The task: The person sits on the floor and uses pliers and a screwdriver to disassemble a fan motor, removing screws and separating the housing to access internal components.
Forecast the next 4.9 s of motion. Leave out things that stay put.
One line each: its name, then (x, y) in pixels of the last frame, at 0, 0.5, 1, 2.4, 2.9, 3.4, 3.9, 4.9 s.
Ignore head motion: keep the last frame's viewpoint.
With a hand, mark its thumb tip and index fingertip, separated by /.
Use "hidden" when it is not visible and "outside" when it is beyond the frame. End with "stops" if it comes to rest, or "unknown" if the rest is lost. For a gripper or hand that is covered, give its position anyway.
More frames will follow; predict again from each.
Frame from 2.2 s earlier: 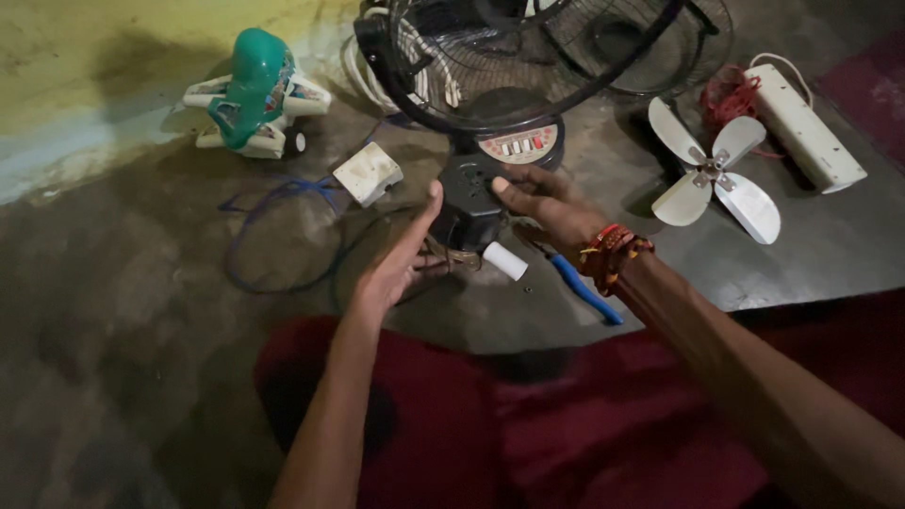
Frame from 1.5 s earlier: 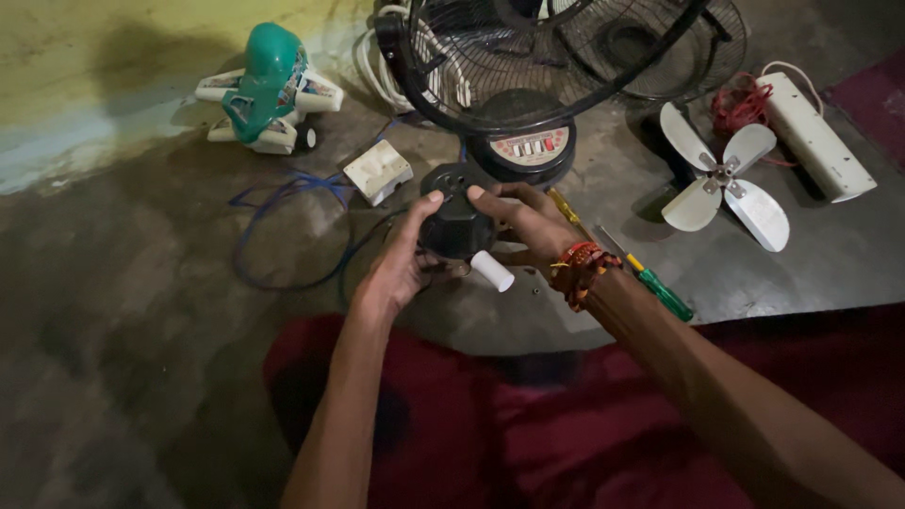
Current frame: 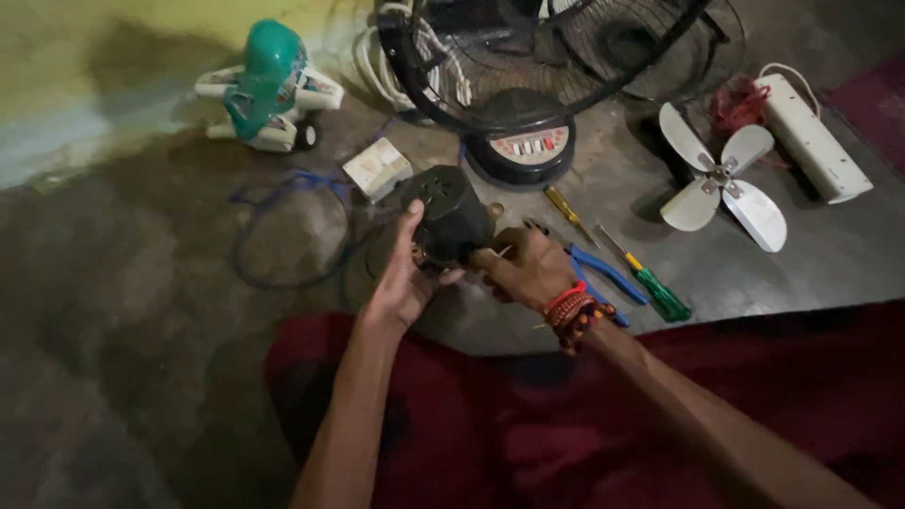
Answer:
black fan motor with white capacitor: (450, 219) (459, 223) (479, 226) (485, 241) (480, 239) (486, 230) (498, 235) (498, 235)
left hand: (412, 206)/(448, 213) (425, 216)/(466, 219) (457, 231)/(466, 220) (468, 242)/(461, 221) (434, 221)/(471, 214) (464, 212)/(482, 205) (471, 209)/(479, 210) (476, 200)/(485, 206)
right hand: (474, 254)/(488, 264) (478, 270)/(496, 267) (493, 259)/(536, 229) (507, 246)/(524, 221) (506, 246)/(521, 229) (507, 239)/(511, 220) (500, 281)/(504, 192) (491, 287)/(496, 192)

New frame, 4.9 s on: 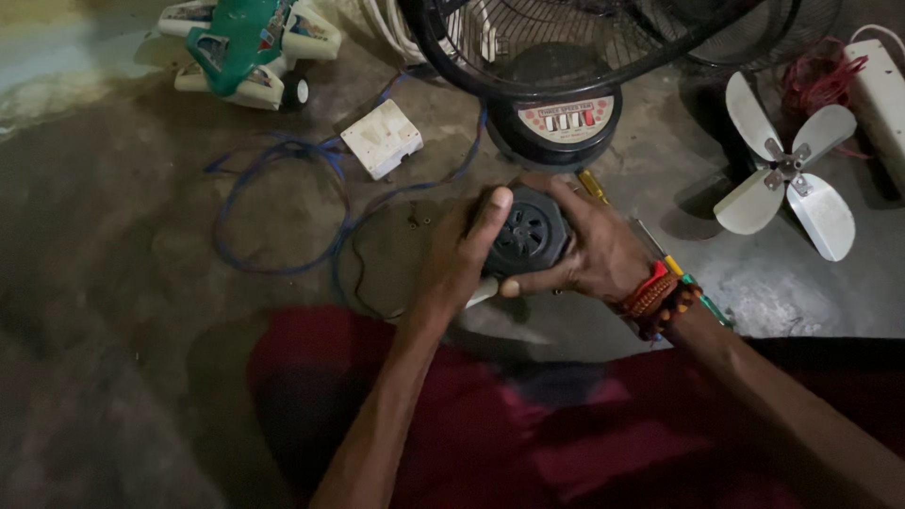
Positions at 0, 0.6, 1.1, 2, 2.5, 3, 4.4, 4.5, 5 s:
black fan motor with white capacitor: (520, 235) (532, 246) (532, 244) (517, 240) (501, 231) (504, 239) (511, 233) (511, 235) (515, 240)
left hand: (499, 195)/(505, 196) (530, 241)/(528, 206) (530, 236)/(515, 197) (464, 200)/(485, 177) (444, 199)/(463, 199) (469, 204)/(487, 219) (462, 211)/(476, 218) (463, 209)/(479, 214) (468, 209)/(457, 202)
right hand: (509, 296)/(520, 183) (530, 310)/(529, 196) (533, 307)/(530, 194) (512, 292)/(529, 183) (470, 275)/(505, 175) (472, 264)/(521, 186) (486, 273)/(527, 180) (488, 280)/(523, 181) (501, 292)/(518, 193)

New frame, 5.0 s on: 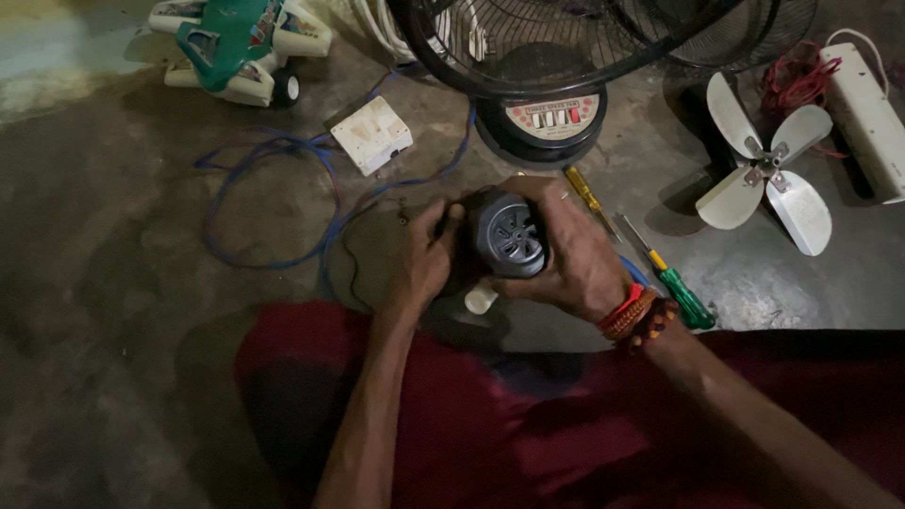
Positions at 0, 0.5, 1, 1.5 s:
left hand: (460, 206)/(449, 199) (461, 209)/(462, 199) (463, 204)/(466, 192) (464, 205)/(465, 190)
right hand: (492, 287)/(510, 189) (504, 295)/(506, 199) (508, 296)/(506, 194) (514, 296)/(512, 195)

